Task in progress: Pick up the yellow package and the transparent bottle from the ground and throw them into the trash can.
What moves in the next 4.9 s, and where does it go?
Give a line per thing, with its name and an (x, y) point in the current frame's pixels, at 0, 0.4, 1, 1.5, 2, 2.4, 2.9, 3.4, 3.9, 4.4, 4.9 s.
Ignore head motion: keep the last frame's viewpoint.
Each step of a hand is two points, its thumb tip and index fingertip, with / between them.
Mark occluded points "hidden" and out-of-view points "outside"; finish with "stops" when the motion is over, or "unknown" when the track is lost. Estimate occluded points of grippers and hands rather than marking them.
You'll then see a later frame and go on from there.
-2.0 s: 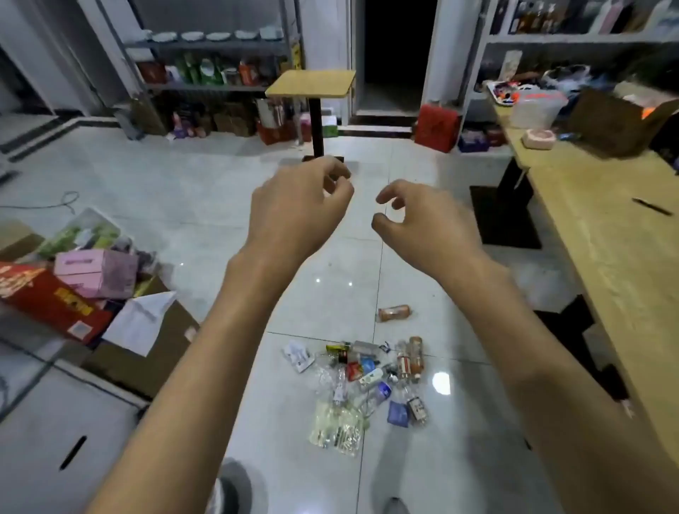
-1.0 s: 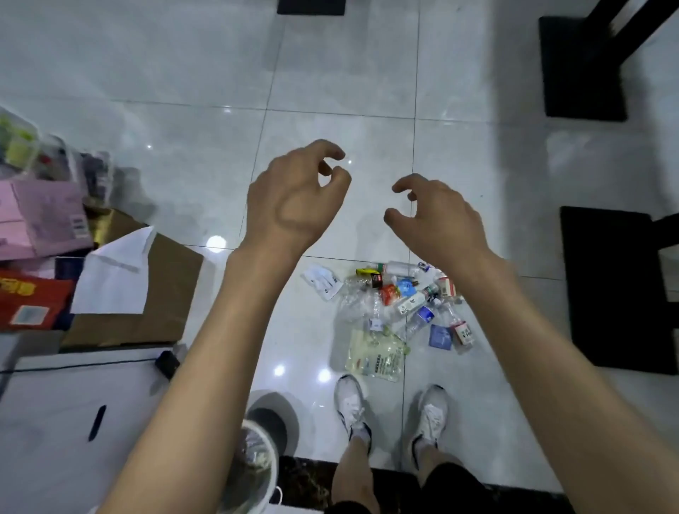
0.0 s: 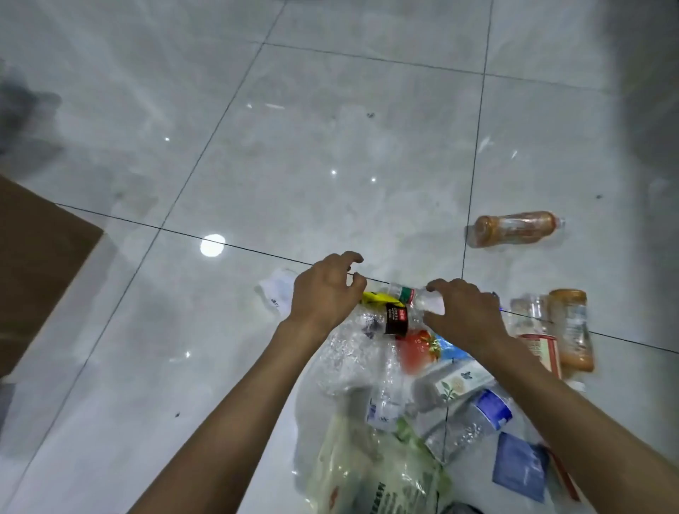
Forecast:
yellow wrapper: (382, 299) (382, 299) (384, 295) (384, 279) (392, 277) (384, 275) (375, 257) (360, 243) (353, 218) outside hidden
clear bottle with green neck band: (422, 300) (422, 300) (429, 295) (446, 283) (461, 280) (454, 285) (437, 274) (408, 261) (442, 229) outside hidden
left hand: (356, 271)/(361, 256) (362, 290)/(365, 276) (372, 290)/(374, 276) (366, 287)/(377, 273) (395, 294)/(389, 255) (389, 287)/(375, 264) (377, 267)/(367, 257) (365, 257)/(365, 228) (376, 229)/(353, 195) outside unknown
right hand: (424, 311)/(428, 284) (426, 322)/(431, 276) (424, 313)/(435, 285) (437, 300)/(451, 276) (447, 292)/(464, 271) (441, 296)/(453, 277) (421, 285)/(435, 268) (394, 264)/(411, 253) (422, 218)/(448, 201) unknown

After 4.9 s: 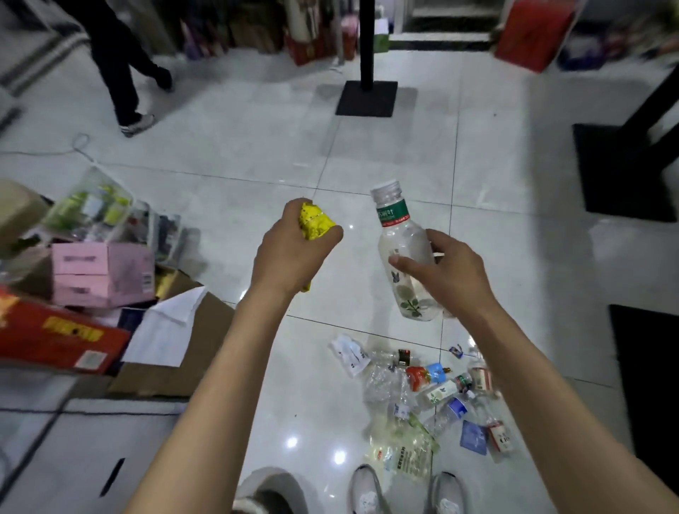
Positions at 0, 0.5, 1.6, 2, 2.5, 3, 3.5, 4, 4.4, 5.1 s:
yellow wrapper: (314, 221) (277, 241) outside outside outside outside outside outside stops
clear bottle with green neck band: (407, 254) (418, 295) outside outside outside outside (204, 513) outside outside outside
left hand: (334, 225)/(312, 202) (309, 316)/(248, 267) outside outside outside outside outside outside outside outside
right hand: (396, 253)/(411, 235) (420, 364)/(433, 294) outside outside outside outside outside outside outside outside

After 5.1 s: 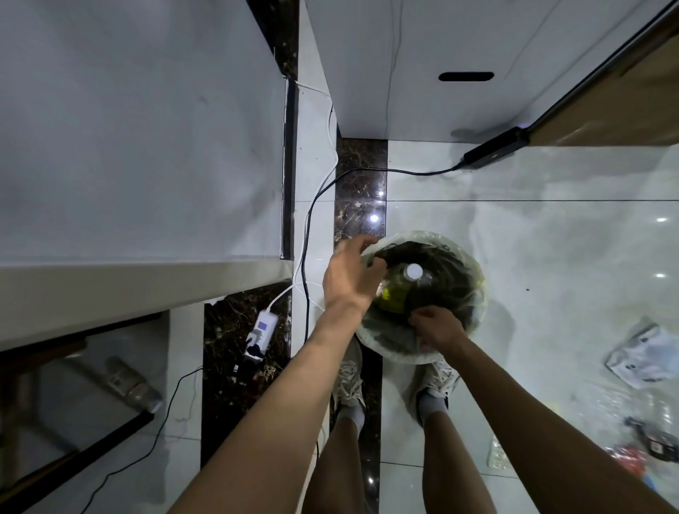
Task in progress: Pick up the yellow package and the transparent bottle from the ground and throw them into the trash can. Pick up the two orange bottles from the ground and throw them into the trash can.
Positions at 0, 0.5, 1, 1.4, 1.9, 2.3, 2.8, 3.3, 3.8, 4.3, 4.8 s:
left hand: (376, 258)/(376, 237) (407, 228)/(406, 208) (576, 108)/(569, 72) unknown
right hand: (409, 320)/(405, 319) (436, 261)/(436, 248) outside unknown

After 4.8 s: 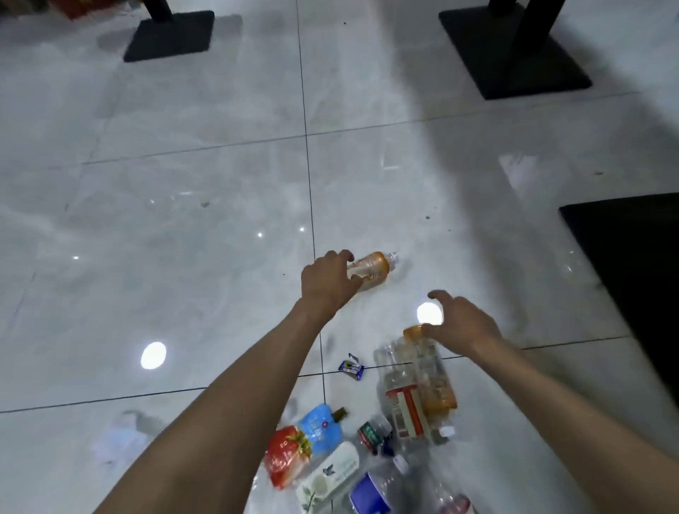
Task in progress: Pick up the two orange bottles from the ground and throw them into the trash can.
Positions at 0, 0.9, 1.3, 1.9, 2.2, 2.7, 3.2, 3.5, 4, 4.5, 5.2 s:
orange-labelled bottle: (366, 271) (356, 278) (337, 264) outside hidden hidden hidden hidden hidden hidden hidden
orange-labelled bottle: (431, 373) (423, 365) (424, 335) hidden hidden hidden hidden hidden hidden hidden outside
left hand: (358, 274)/(351, 257) (364, 304)/(344, 286) (352, 288)/(324, 271) unknown
right hand: (419, 322)/(429, 292) (404, 372)/(435, 327) (400, 333)/(439, 280) unknown

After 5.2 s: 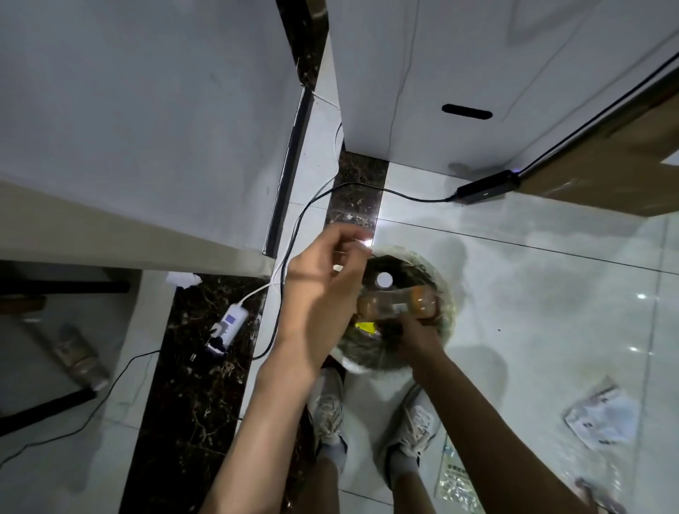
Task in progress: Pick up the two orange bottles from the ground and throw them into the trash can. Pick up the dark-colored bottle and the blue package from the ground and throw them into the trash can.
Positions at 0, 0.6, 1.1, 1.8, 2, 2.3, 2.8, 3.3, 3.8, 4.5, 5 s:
orange-labelled bottle: (381, 301) (389, 314) (389, 314) hidden hidden hidden hidden hidden hidden hidden hidden
orange-labelled bottle: (397, 304) (370, 323) (370, 323) (370, 323) (370, 323) (370, 323) hidden hidden hidden hidden hidden
left hand: (359, 244)/(375, 237) (380, 181)/(398, 182) unknown
right hand: (392, 309)/(392, 321) (439, 242)/(426, 230) unknown

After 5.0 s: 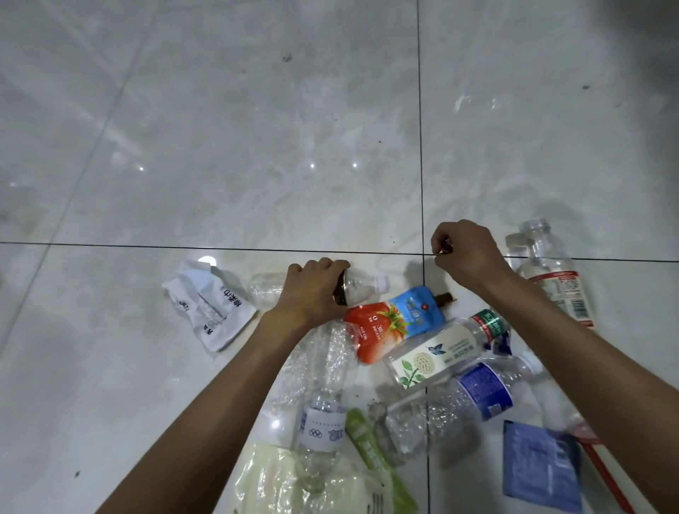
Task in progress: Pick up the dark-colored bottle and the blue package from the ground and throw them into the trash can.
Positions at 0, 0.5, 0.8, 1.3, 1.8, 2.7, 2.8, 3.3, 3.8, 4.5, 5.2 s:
clear bottle with dark label: (337, 287) (316, 225) (237, 91) hidden hidden hidden hidden hidden hidden hidden hidden
small blue wrapper: (446, 246) (433, 224) (448, 65) hidden hidden hidden hidden hidden hidden hidden hidden
left hand: (354, 309)/(347, 260) (340, 235)/(315, 204) (285, 92)/(243, 80) unknown
right hand: (447, 259)/(435, 255) (438, 230)/(411, 225) (458, 89)/(401, 77) unknown

